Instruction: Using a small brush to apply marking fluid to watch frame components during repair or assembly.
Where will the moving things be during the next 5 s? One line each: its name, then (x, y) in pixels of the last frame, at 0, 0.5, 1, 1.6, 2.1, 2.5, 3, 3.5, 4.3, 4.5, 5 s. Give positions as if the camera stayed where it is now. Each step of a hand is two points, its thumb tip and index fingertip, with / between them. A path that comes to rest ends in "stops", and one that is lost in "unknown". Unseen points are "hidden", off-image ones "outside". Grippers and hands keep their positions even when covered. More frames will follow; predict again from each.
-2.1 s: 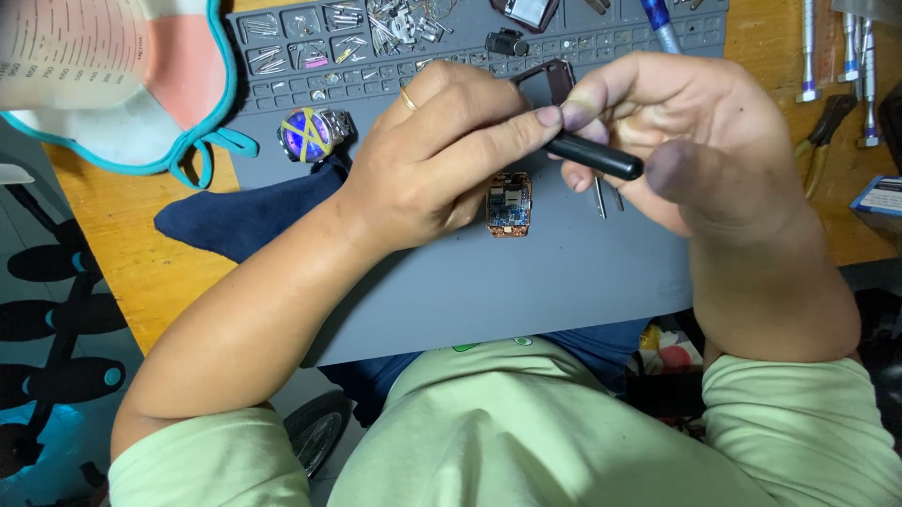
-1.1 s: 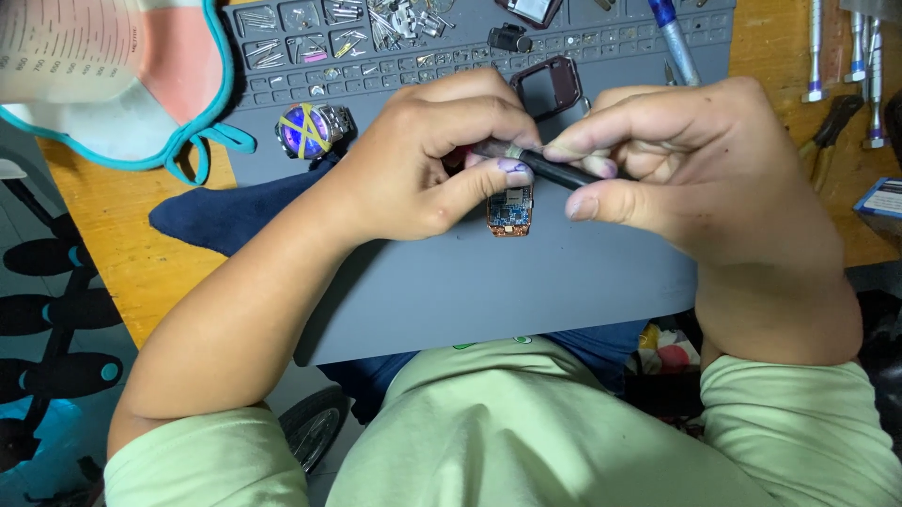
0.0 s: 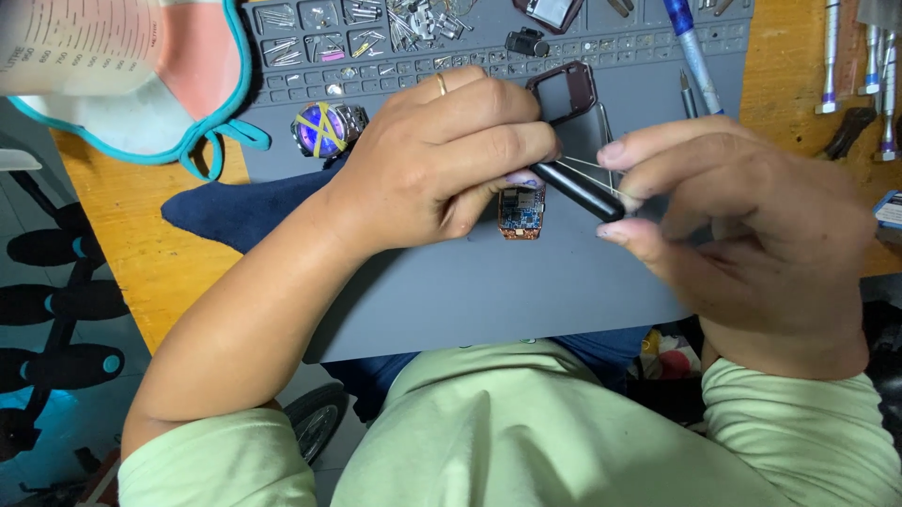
black-handled brush with pink bristles: (554, 176) (557, 164) (556, 128) (546, 113) (565, 123) (572, 107) (551, 78) (572, 100) (576, 108) (573, 105) (567, 93)
thin pale rubber band: (589, 176) (590, 167) (567, 131) (526, 117) (545, 123) (550, 115) (532, 91) (550, 110) (554, 117) (552, 112) (551, 98)
left hand: (524, 151)/(551, 145) (499, 139)/(549, 129) (482, 122)/(532, 102) (518, 126)/(534, 88) (550, 142)/(542, 111) (538, 130)/(555, 62) (521, 104)/(535, 67) (528, 125)/(547, 72) (531, 127)/(558, 86) (529, 125)/(551, 88) (531, 121)/(535, 82)
right hand: (597, 218)/(667, 232) (601, 196)/(664, 230) (584, 164)/(641, 195) (554, 135)/(568, 117) (564, 110)/(565, 83) (567, 113)/(588, 70) (554, 113)/(557, 99) (569, 106)/(588, 39) (560, 120)/(585, 61) (556, 124)/(586, 75) (588, 84)/(598, 61)

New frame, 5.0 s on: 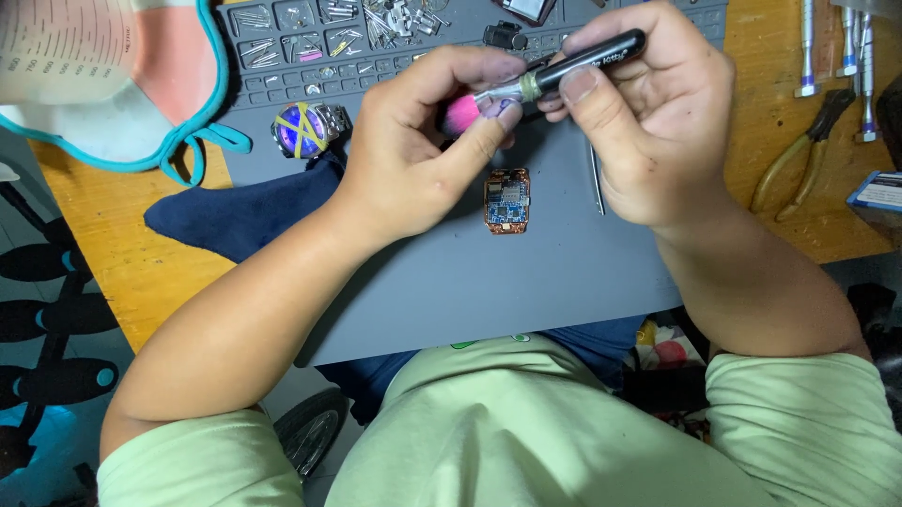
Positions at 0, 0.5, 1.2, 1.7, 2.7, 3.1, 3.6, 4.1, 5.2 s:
black-handled brush with pink bristles: (544, 80) (537, 80) (539, 84) (637, 51) (561, 200) (600, 154) (713, 133) (588, 51) (665, 35)
dark purple open watch frame: (535, 99) (535, 99) (535, 99) (535, 99) (535, 99) (535, 99) (535, 99) (535, 99) outside
thin pale rubber band: (528, 86) (523, 84) (525, 87) (642, 49) (548, 203) (586, 154) (718, 129) hidden (658, 44)
left hand: (510, 110)/(512, 70) (504, 106)/(509, 61) (492, 95)/(499, 88) (510, 206)/(474, 129) (507, 240)/(492, 162) (504, 245)/(494, 164) (450, 185)/(416, 114) (446, 157)/(421, 100) (514, 27)/(513, 30)
right hand: (565, 70)/(574, 48) (556, 77)/(567, 46) (559, 71)/(568, 60) (694, 3)/(650, 60) (566, 204)/(569, 177) (603, 149)/(623, 135) (755, 78)/(742, 102) (577, 61)/(595, 41) outside

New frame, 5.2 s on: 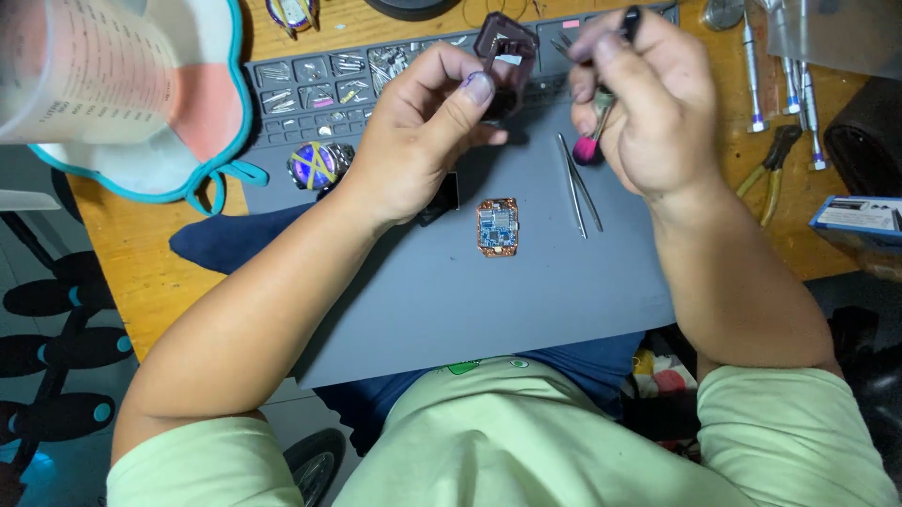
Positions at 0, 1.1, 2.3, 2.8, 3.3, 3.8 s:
black-handled brush with pink bristles: (607, 92) (544, 131) (578, 133) (585, 130) (624, 87) (598, 112)
dark purple open watch frame: (503, 63) (479, 74) (493, 93) (495, 97) (493, 102) (506, 122)
thin pale rubber band: (603, 99) (525, 126) (558, 134) (572, 129) (608, 83) (587, 109)
left hand: (483, 88)/(484, 90) (468, 103)/(494, 41) (498, 133)/(501, 45) (496, 135)/(498, 46) (501, 137)/(501, 56) (503, 152)/(508, 80)
right hand: (600, 46)/(580, 51) (542, 148)/(533, 112) (591, 136)/(571, 114) (614, 149)/(599, 102) (638, 106)/(629, 66) (610, 128)/(598, 90)

